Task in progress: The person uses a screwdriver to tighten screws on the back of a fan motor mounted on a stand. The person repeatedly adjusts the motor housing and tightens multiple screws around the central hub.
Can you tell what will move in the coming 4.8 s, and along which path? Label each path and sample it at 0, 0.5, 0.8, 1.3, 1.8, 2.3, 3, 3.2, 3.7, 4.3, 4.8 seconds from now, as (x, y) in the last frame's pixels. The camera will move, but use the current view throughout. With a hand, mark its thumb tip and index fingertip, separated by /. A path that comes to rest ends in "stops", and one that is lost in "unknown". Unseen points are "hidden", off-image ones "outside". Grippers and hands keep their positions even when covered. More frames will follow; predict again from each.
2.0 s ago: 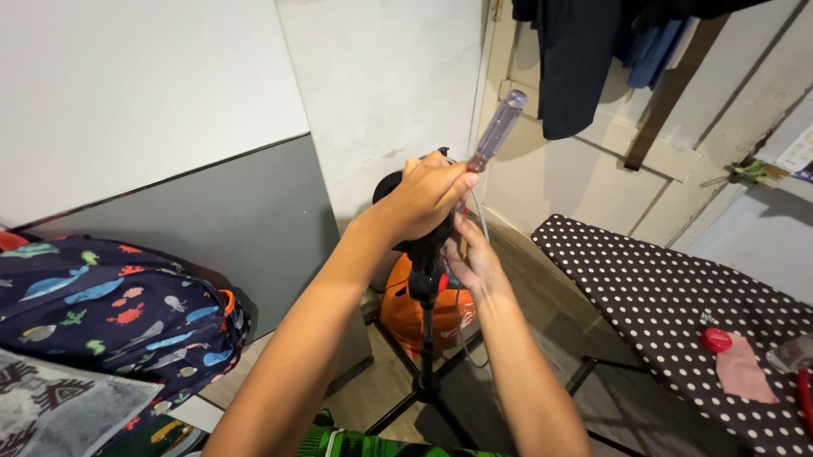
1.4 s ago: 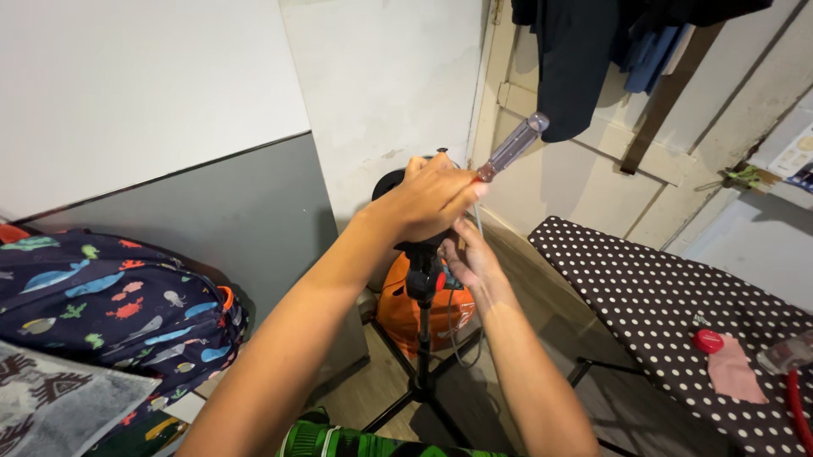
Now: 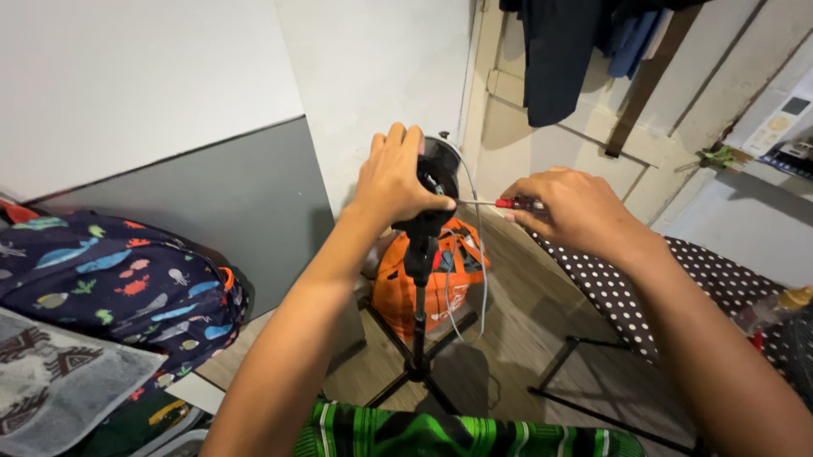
screwdriver with translucent purple and red handle: (511, 203) (507, 219) (535, 191) (450, 181) (440, 179) (433, 173) (504, 166) (532, 192) (504, 220) (478, 185) (485, 176)
left hand: (448, 205)/(418, 148) (445, 209)/(415, 164) (451, 212)/(419, 167) (449, 210)/(419, 166) (442, 212)/(423, 162) (442, 209)/(428, 175) (446, 210)/(408, 175) (441, 193)/(404, 155) (441, 171)/(406, 152) (450, 203)/(403, 157) (427, 182)/(414, 151)
right hand: (511, 220)/(512, 199) (512, 234)/(510, 217) (531, 205)/(538, 194) (434, 221)/(453, 178) (425, 231)/(457, 186) (428, 226)/(454, 184) (497, 179)/(498, 170) (532, 201)/(527, 197) (500, 232)/(494, 228) (453, 196)/(452, 185) (456, 192)/(455, 182)

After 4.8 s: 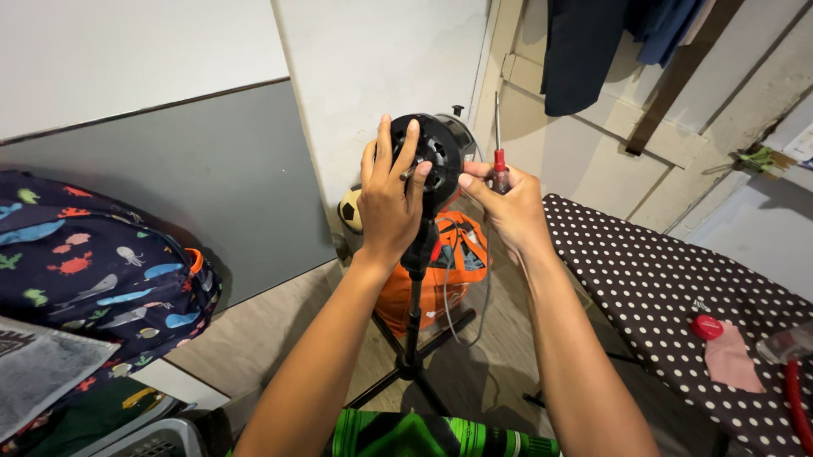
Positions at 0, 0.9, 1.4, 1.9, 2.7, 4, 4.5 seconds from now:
screwdriver with translucent purple and red handle: (499, 161) (491, 194) (553, 233) (677, 302) (776, 317) (671, 253) (543, 184)
left hand: (430, 163)/(417, 124) (423, 159)/(419, 123) (427, 158)/(419, 124) (419, 159)/(409, 122) (417, 164)/(408, 131) (426, 163)/(414, 127) (477, 196)/(470, 172)
right hand: (464, 178)/(463, 166) (495, 204)/(487, 180) (555, 261)/(566, 234) (669, 309)/(685, 297) outside/(812, 311) (662, 261)/(675, 260) (509, 169)/(501, 170)

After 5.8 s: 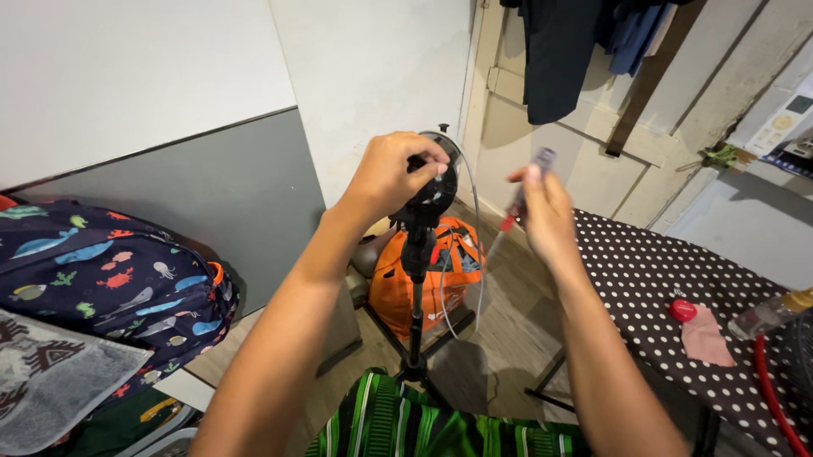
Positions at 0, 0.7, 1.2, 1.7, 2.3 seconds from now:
screwdriver with translucent purple and red handle: (518, 206) (519, 211) (517, 213) (504, 183) (506, 186)
left hand: (444, 168)/(443, 158) (442, 174)/(444, 169) (434, 174)/(438, 173) stops
right hand: (531, 171)/(511, 177) (545, 210)/(556, 214) (531, 214)/(552, 216) (503, 199)/(517, 183) (513, 192)/(526, 190)

